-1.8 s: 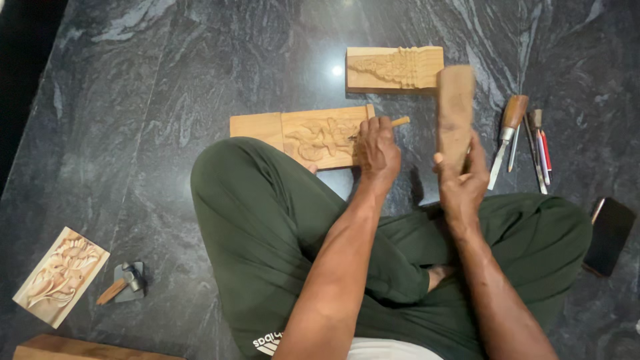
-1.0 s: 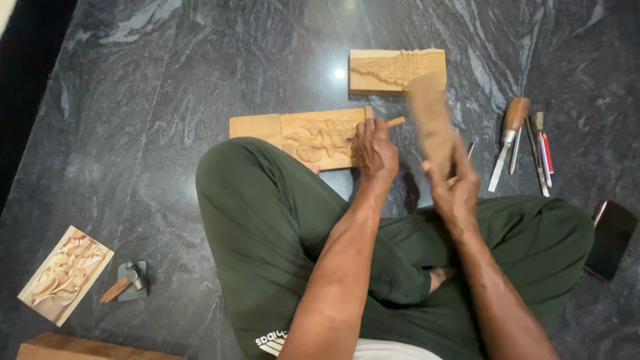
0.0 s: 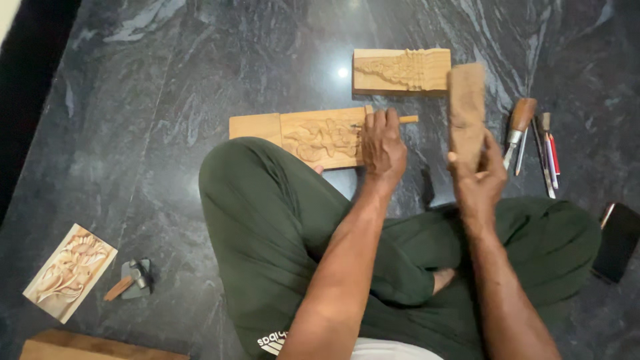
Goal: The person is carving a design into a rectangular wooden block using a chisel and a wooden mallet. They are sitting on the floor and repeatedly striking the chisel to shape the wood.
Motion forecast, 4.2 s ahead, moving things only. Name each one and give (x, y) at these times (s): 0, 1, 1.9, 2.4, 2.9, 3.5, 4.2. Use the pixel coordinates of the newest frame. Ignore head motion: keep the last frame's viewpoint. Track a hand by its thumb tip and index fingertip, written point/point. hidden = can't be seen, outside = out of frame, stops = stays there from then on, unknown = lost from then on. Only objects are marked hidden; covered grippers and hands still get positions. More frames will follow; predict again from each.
wooden mallet: (467, 120) (463, 120) (438, 126) (430, 128) (444, 123) (442, 123) (446, 114)
right hand: (454, 153)/(484, 128) (451, 157)/(476, 127) (432, 159)/(444, 132) (423, 157)/(435, 130) (436, 154)/(452, 129) (434, 155)/(453, 129) (437, 147)/(452, 122)

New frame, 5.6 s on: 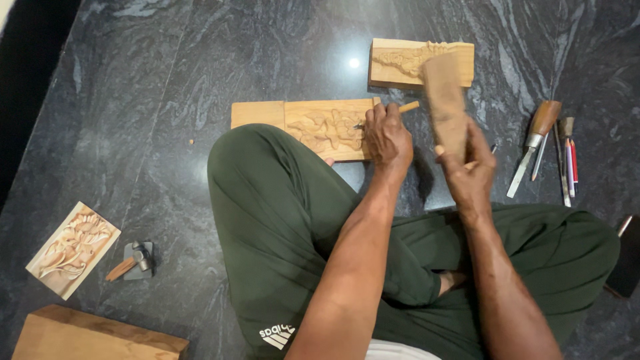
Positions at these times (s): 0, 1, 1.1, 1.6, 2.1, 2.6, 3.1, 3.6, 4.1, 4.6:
wooden mallet: (447, 111) (445, 113) (444, 115) (444, 114) (432, 113) (422, 128) (448, 146) (448, 146) (445, 146) (446, 138)
thin wooden-handled chisel: (387, 116) (384, 116) (382, 115) (378, 115) (372, 113) (364, 97) (247, 39) (294, 57) (366, 80) (374, 98)
long wooden board with carved figure: (306, 130) (306, 130) (306, 130) (306, 130) (306, 130) (306, 130) (306, 130) (308, 132) (349, 122) (349, 122)
left hand: (393, 119)/(396, 114) (391, 122)/(393, 114) (390, 117)/(391, 112) (385, 118)/(386, 113) (378, 116)/(378, 109) (372, 103)/(370, 85) (253, 25)/(253, 13) (301, 52)/(298, 40) (376, 80)/(376, 74) (381, 99)/(380, 99)
right hand: (441, 145)/(464, 113) (437, 150)/(451, 120) (438, 146)/(453, 121) (436, 147)/(454, 122) (427, 150)/(447, 118) (422, 160)/(441, 132) (369, 164)/(379, 117) (367, 167)/(365, 105) (437, 163)/(462, 138) (436, 156)/(440, 151)

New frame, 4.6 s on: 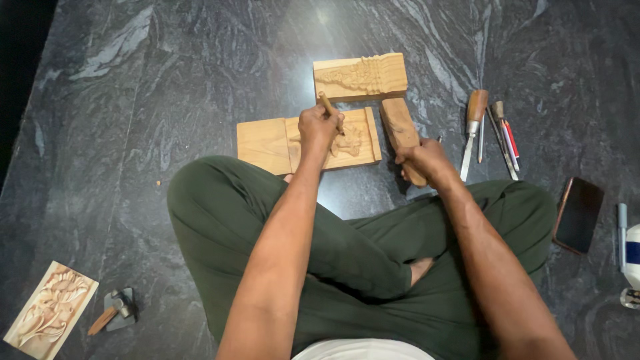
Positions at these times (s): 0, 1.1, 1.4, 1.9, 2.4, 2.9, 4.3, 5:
wooden mallet: (403, 138) (369, 91) (398, 96) (410, 104) (421, 101) (386, 88) (372, 100) (420, 96)
thin wooden-handled chisel: (332, 113) (340, 118) (321, 115) (324, 107) (330, 110) (340, 111) (345, 117) (328, 107)
left hand: (338, 113)/(337, 113) (347, 123)/(343, 123) (330, 110)/(331, 113) (333, 106)/(331, 105) (338, 111)/(338, 110) (342, 115)/(341, 110) (342, 122)/(351, 117) (339, 107)/(337, 107)
right hand: (398, 156)/(402, 151) (398, 131)/(394, 76) (402, 147)/(424, 95) (410, 153)/(432, 106) (413, 149)/(439, 101) (401, 136)/(416, 83) (395, 144)/(403, 90) (422, 145)/(445, 100)

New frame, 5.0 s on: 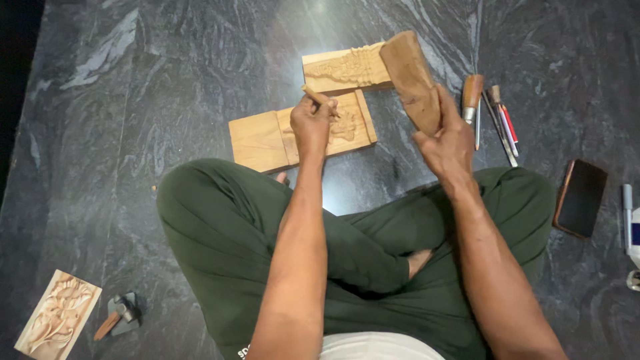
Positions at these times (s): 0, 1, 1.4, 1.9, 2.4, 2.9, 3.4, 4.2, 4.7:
wooden mallet: (414, 85) (360, 90) (431, 88) (483, 88) (478, 93) (476, 94) (473, 96) (436, 100) (427, 106)
thin wooden-handled chisel: (322, 101) (339, 110) (322, 99) (389, 127) (384, 124) (383, 123) (383, 120) (380, 118) (377, 118)
left hand: (333, 101)/(331, 100) (343, 117)/(346, 115) (330, 94)/(333, 89) (398, 130)/(401, 110) (393, 125)/(396, 102) (392, 121)/(394, 102) (395, 113)/(393, 101) (393, 113)/(392, 113) (393, 112)/(389, 112)
right hand: (418, 134)/(440, 87) (391, 134)/(395, 78) (422, 133)/(440, 91) (461, 124)/(470, 105) (458, 131)/(469, 110) (455, 132)/(467, 108) (453, 133)/(464, 102) (432, 136)/(451, 94) (429, 138)/(444, 99)

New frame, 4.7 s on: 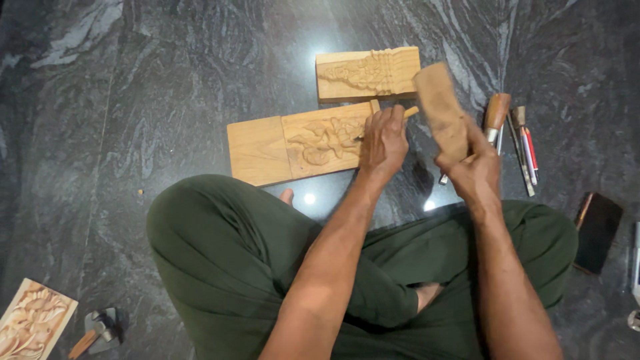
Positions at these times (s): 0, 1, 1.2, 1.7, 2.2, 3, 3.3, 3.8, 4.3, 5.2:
wooden mallet: (443, 117) (477, 104) (474, 105) (476, 104) (440, 117) (480, 105) (476, 106) (461, 114) (462, 115) (448, 119)
right hand: (441, 152)/(461, 111) (454, 138)/(480, 100) (453, 139)/(479, 100) (454, 139)/(480, 100) (440, 154)/(459, 112) (458, 142)/(486, 100) (456, 143)/(487, 100) (445, 150)/(461, 113) (446, 149)/(464, 115) (439, 157)/(461, 116)

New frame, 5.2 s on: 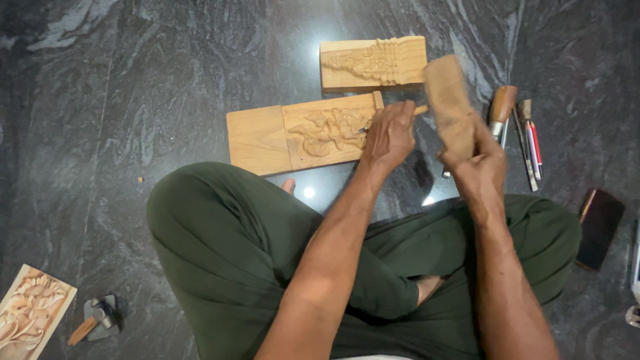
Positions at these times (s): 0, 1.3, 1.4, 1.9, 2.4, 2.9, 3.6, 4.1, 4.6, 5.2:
wooden mallet: (452, 112) (453, 110) (455, 106) (432, 108) (479, 106) (472, 106) (452, 117) (455, 111) (455, 111) (440, 117)
thin wooden-handled chisel: (394, 120) (387, 114) (387, 115) (378, 113) (390, 116) (388, 114) stops
left hand: (409, 115)/(410, 115) (403, 110)/(403, 108) (402, 111)/(402, 108) (391, 106)/(393, 99) (406, 111)/(406, 113) (404, 112)/(403, 113) (400, 114)/(404, 113) (397, 106)/(401, 105) stops
right hand: (442, 151)/(465, 110) (437, 146)/(467, 106) (434, 149)/(462, 107) (431, 151)/(461, 107) (454, 139)/(480, 103) (449, 141)/(476, 101) (434, 148)/(451, 117) (433, 144)/(451, 112) (436, 143)/(455, 108) (429, 145)/(448, 111)

